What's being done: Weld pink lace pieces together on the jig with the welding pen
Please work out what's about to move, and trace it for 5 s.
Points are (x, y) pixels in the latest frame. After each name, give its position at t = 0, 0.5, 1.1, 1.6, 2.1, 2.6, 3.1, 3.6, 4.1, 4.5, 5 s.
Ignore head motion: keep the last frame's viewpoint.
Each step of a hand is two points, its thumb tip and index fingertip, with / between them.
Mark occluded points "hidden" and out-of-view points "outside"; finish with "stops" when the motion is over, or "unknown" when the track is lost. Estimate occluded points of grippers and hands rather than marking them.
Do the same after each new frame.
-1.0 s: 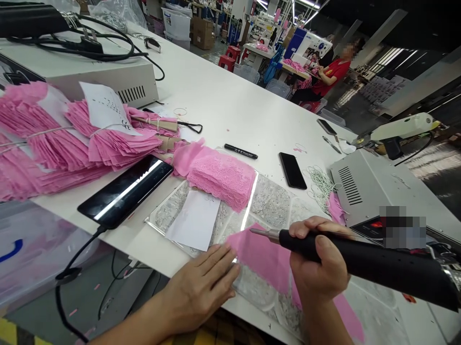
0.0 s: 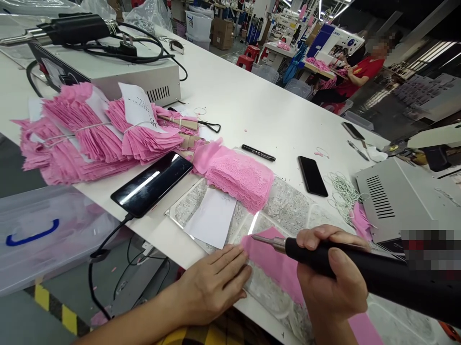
black welding pen: (367, 272) (357, 269) (376, 273) outside outside outside outside outside outside hidden outside
left hand: (245, 290)/(250, 270) (245, 288)/(250, 269) (245, 288)/(251, 269) (308, 331)/(322, 314) outside/(333, 318) (331, 344)/(334, 320) (331, 340)/(338, 323) (327, 332)/(342, 325) (322, 328)/(337, 323) stops
right hand: (329, 249)/(334, 242) (316, 247)/(320, 242) (331, 250)/(334, 243) outside (455, 309)/outside outside outside outside outside outside outside

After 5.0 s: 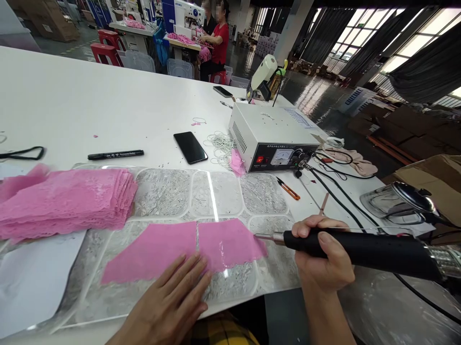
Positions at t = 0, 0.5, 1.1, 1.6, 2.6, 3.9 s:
black welding pen: (359, 249) (346, 245) (317, 237) (281, 230) (241, 237) (194, 264)
left hand: (202, 296)/(215, 275) (200, 298)/(214, 276) (202, 303)/(213, 279) (197, 308)/(205, 282) (197, 316)/(203, 287) (204, 323)/(204, 289)
right hand: (322, 235)/(320, 229) (315, 231)/(316, 225) (300, 223)/(301, 218) (276, 215)/(279, 210) (259, 215)/(261, 209) (243, 230)/(244, 222)

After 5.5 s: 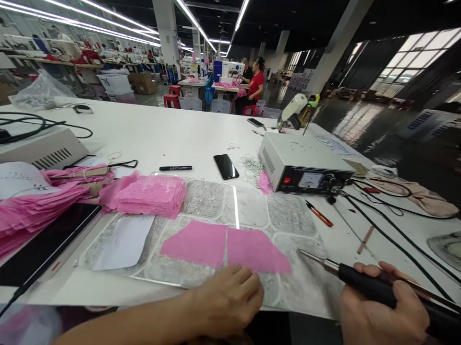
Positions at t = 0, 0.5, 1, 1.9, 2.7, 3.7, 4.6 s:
black welding pen: (382, 290) (336, 306) (336, 306) (336, 306) hidden hidden hidden
pink lace piece: (197, 243) (197, 243) (197, 243) (203, 249) (180, 185) hidden hidden
pink lace piece: (256, 251) (240, 239) (207, 246) (204, 247) (182, 184) hidden hidden
stack of pink lace pieces: (151, 196) (151, 196) (151, 196) (151, 196) (151, 196) (151, 196) (152, 208)
white paper label marked 36: (125, 241) (125, 241) (125, 241) (125, 241) (125, 241) (119, 251) (164, 189)
left hand: (256, 299)/(258, 292) (275, 252)/(276, 246) (172, 246)/(176, 245) (166, 252)/(173, 246) (153, 171)/(158, 176) (93, 223)/(108, 218) (141, 191)/(144, 179)

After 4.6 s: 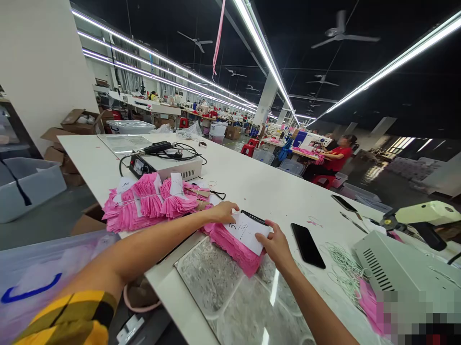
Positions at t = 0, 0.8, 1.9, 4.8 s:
stack of pink lace pieces: (236, 244) (236, 243) (240, 273) outside
white paper label marked 36: (247, 230) (240, 234) (245, 260) outside
left hand: (236, 224)/(239, 214) (228, 252)/(226, 251) (251, 256)/(247, 249) outside
right hand: (256, 233)/(263, 222) (242, 231)/(239, 232) (248, 259)/(257, 243) outside/(303, 331)

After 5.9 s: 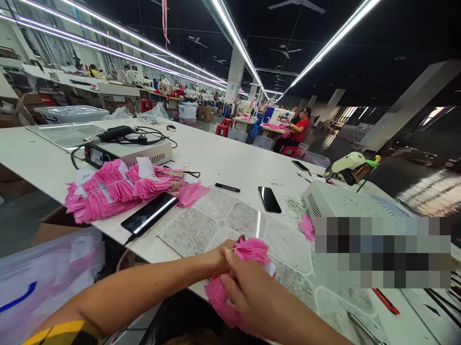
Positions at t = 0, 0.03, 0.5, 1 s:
stack of pink lace pieces: (239, 278) (240, 276) (240, 281) (249, 260)
white paper label marked 36: (267, 269) (267, 267) (252, 302) (265, 264)
thin white string: (236, 248) (236, 246) (246, 243) (246, 236)
left hand: (252, 246)/(251, 255) (251, 244)/(251, 253) (251, 269)/(250, 265) (253, 260)/(245, 253)
right hand: (226, 278)/(220, 253) (225, 281)/(220, 256) (243, 251)/(234, 245) (239, 276)/(228, 255)

